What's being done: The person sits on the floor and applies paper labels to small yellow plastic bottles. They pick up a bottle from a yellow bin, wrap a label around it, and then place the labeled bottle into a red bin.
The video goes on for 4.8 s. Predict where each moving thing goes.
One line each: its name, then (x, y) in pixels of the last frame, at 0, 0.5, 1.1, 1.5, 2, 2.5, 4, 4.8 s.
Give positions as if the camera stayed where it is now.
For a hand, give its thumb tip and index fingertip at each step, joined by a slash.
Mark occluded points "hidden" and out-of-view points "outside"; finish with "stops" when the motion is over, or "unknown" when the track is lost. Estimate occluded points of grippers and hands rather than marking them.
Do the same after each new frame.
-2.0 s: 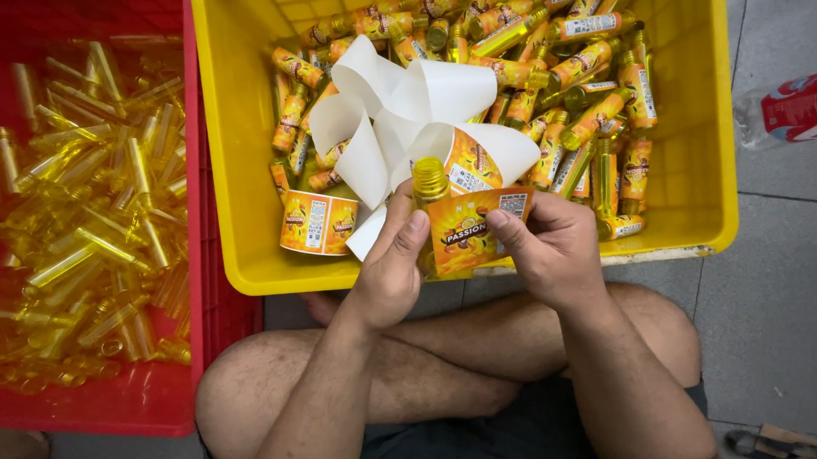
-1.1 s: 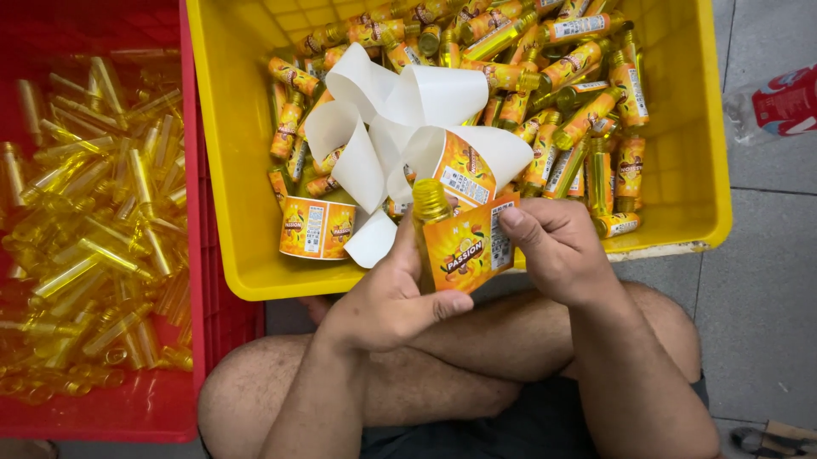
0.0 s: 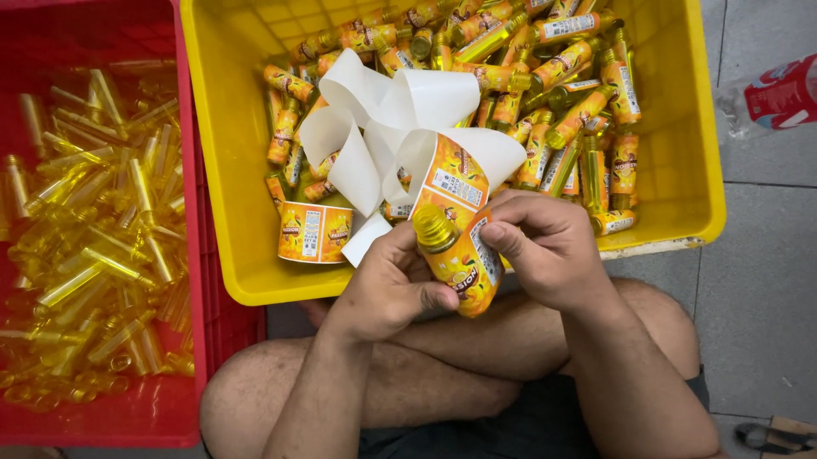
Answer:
small yellow plastic bottle: (453, 259) (447, 238) (493, 141) (535, 87) stops
orange Passion label: (465, 266) (453, 246) (500, 148) (531, 86) stops
orange Passion label: (457, 172) (457, 172) (457, 172) (452, 207) (441, 204) (426, 195) (415, 200) (104, 295)
left hand: (455, 310)/(462, 245) (442, 268)/(445, 209) (431, 239)/(377, 161) (424, 268)/(433, 216) (420, 261)/(422, 247) (408, 252)/(417, 228) (385, 219)/(347, 164) (153, 295)/(136, 298)
right hand: (482, 228)/(480, 246) (452, 231)/(463, 220) (509, 193)/(517, 165) (461, 220)/(463, 190) (448, 232)/(463, 163) (423, 226)/(423, 211) (448, 244)/(441, 196) (150, 287)/(154, 287)

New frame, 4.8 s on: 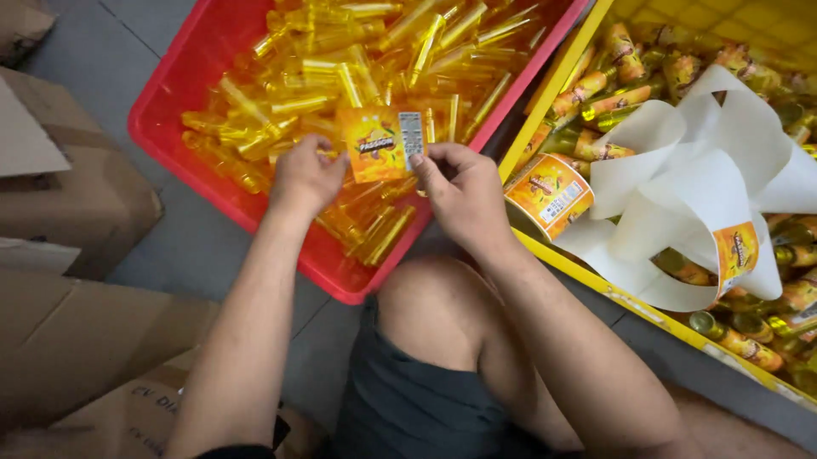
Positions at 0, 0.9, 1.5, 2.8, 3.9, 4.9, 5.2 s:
orange Passion label: (382, 144) outside outside (787, 297) (781, 291) (790, 291) (789, 290)
small yellow plastic bottle: hidden (696, 167) (744, 223) (762, 238) (757, 246) (783, 255) (784, 256)
left hand: (346, 160)/(329, 153) (662, 213)/(711, 150) (737, 233)/(745, 188) (761, 210)/(792, 224) (755, 216)/(784, 231) (782, 225)/outside (780, 226)/outside
right hand: (413, 161)/(412, 163) outside outside outside/(805, 314) (803, 299)/(797, 298) (800, 297)/(793, 294) (798, 297)/(790, 294)

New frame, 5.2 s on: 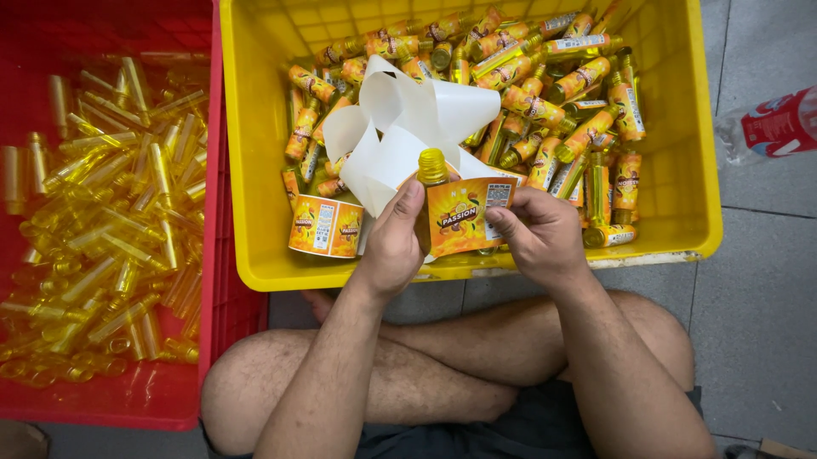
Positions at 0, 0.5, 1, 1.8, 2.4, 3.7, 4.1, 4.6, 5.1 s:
label roll with white backing strip: (398, 143) (398, 143) (398, 143) (398, 143) (398, 143) (401, 153) (401, 144) (405, 150) (413, 150)
orange Passion label: (468, 215) (464, 227) (477, 228) (487, 239) (488, 238) (584, 108) (594, 88) stops
small yellow plastic bottle: (433, 199) (443, 214) (447, 213) (478, 230) (485, 225) (580, 112) (588, 88) stops
orange Passion label: hidden (425, 181) (425, 181) (425, 181) (425, 181) (441, 195) (437, 179) (426, 210) (637, 119)
left hand: (410, 182)/(453, 181) (416, 195)/(460, 186) (473, 280)/(469, 188) (471, 272)/(475, 196) (464, 251)/(479, 204) (450, 227)/(400, 214) (434, 197)/(432, 193) (422, 234)/(390, 151) (381, 222)/(361, 144)
right hand: (491, 212)/(490, 211) (501, 206)/(483, 199) (511, 210)/(512, 229) (517, 208)/(517, 225) (505, 210)/(500, 227) (522, 171)/(556, 141) (436, 220)/(440, 194) (433, 214)/(431, 200) (665, 148)/(669, 130)

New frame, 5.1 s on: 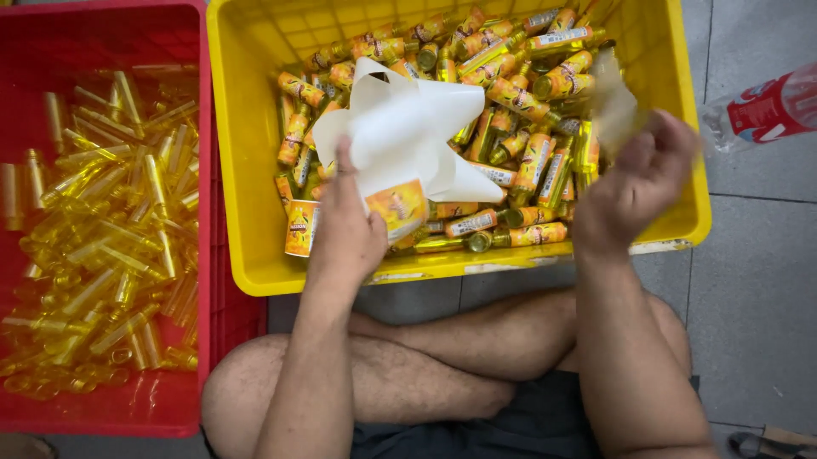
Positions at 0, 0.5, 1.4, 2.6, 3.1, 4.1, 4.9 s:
orange Passion label: (615, 105) (367, 185) (187, 238) (495, 181) (491, 190) (474, 203) (474, 204)
small yellow plastic bottle: hidden hidden (126, 238) (417, 177) (422, 180) (435, 185) (435, 189)
left hand: (367, 220)/(341, 142) (342, 229)/(268, 155) (151, 239)/(121, 245) (402, 180)/(400, 134) (406, 177)/(417, 137) (417, 185)/(433, 140) (422, 191)/(438, 143)
right hand: (645, 134)/(649, 115) (422, 253)/(401, 179) (202, 245)/(213, 252) (504, 176)/(500, 179) (497, 184)/(495, 187) (483, 198)/(482, 200) (480, 197)/(480, 200)

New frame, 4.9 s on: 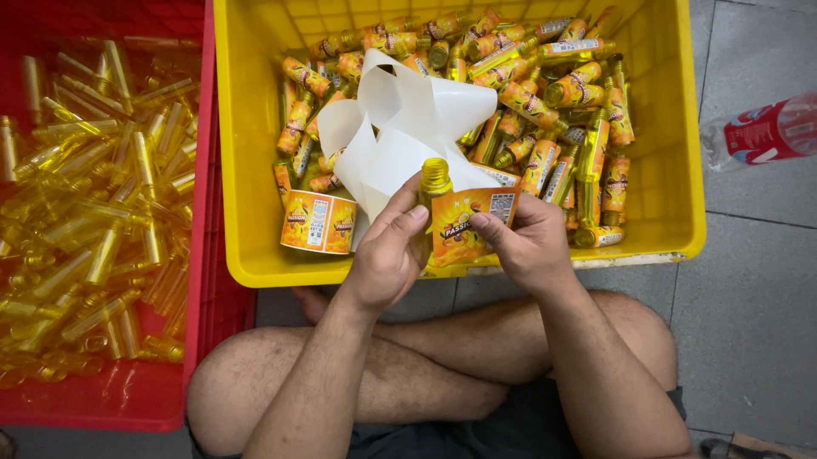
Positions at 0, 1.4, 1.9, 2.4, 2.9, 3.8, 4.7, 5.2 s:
label roll with white backing strip: (396, 143) (396, 143) (396, 143) (396, 143) (396, 143) (396, 143) (400, 155) (412, 155)
orange Passion label: (472, 227) (465, 241) (478, 246) (475, 255) (469, 246) (454, 239) (574, 161) (574, 161)
small yellow plastic bottle: (434, 209) (439, 233) (467, 238) (471, 244) (467, 233) (450, 228) (581, 158) (581, 158)
left hand: (421, 211)/(439, 162) (411, 216)/(453, 193) (465, 282)/(463, 203) (457, 278)/(467, 237) (446, 250)/(461, 210) (450, 244)/(454, 206) (437, 239)/(426, 230) (449, 251)/(411, 181)
right hand: (478, 218)/(477, 221) (489, 214)/(481, 226) (508, 201)/(500, 220) (498, 210)/(496, 233) (483, 214)/(478, 235) (448, 229)/(452, 196) (482, 217)/(484, 183) (467, 224)/(460, 206)

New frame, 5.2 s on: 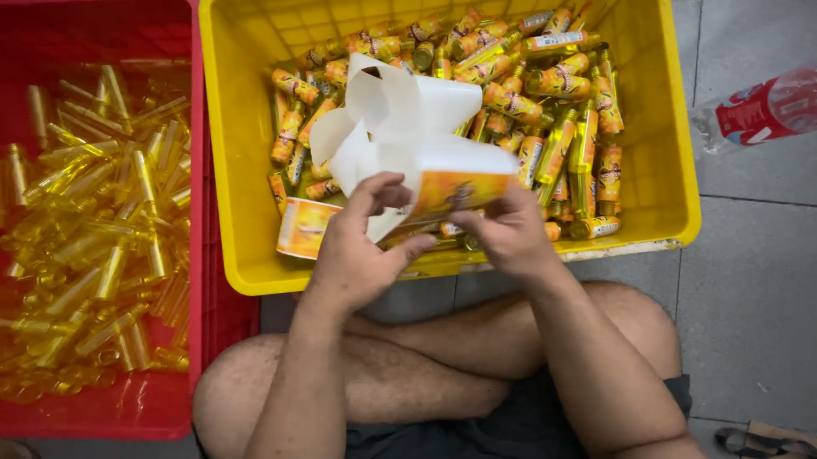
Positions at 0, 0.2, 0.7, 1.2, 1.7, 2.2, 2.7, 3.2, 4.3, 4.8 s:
label roll with white backing strip: (402, 156) (436, 159) (438, 176) (422, 162) (400, 161) (398, 174) (399, 174) (425, 151) (459, 140) (459, 140)
orange Passion label: (462, 194) (632, 179) (574, 132) (503, 170) (435, 174) (425, 223) (420, 225) (654, 110) (127, 265) (317, 213)
small yellow plastic bottle: hidden hidden hidden hidden hidden hidden hidden hidden (103, 261) (91, 214)
left hand: (438, 247)/(398, 180) (382, 247)/(398, 224) (389, 245)/(400, 235) (456, 247)/(419, 178) (428, 242)/(429, 231) (416, 251)/(418, 260) (424, 262)/(425, 270) (407, 213)/(384, 156) (130, 274)/(104, 263) (119, 240)/(65, 223)
right hand: (457, 220)/(449, 202) (577, 218)/(604, 180) (574, 167)/(589, 120) (511, 205)/(513, 175) (426, 232)/(434, 197) (451, 238)/(435, 227) (444, 241)/(430, 241) (664, 156)/(703, 140) (132, 270)/(147, 273) (310, 231)/(327, 236)

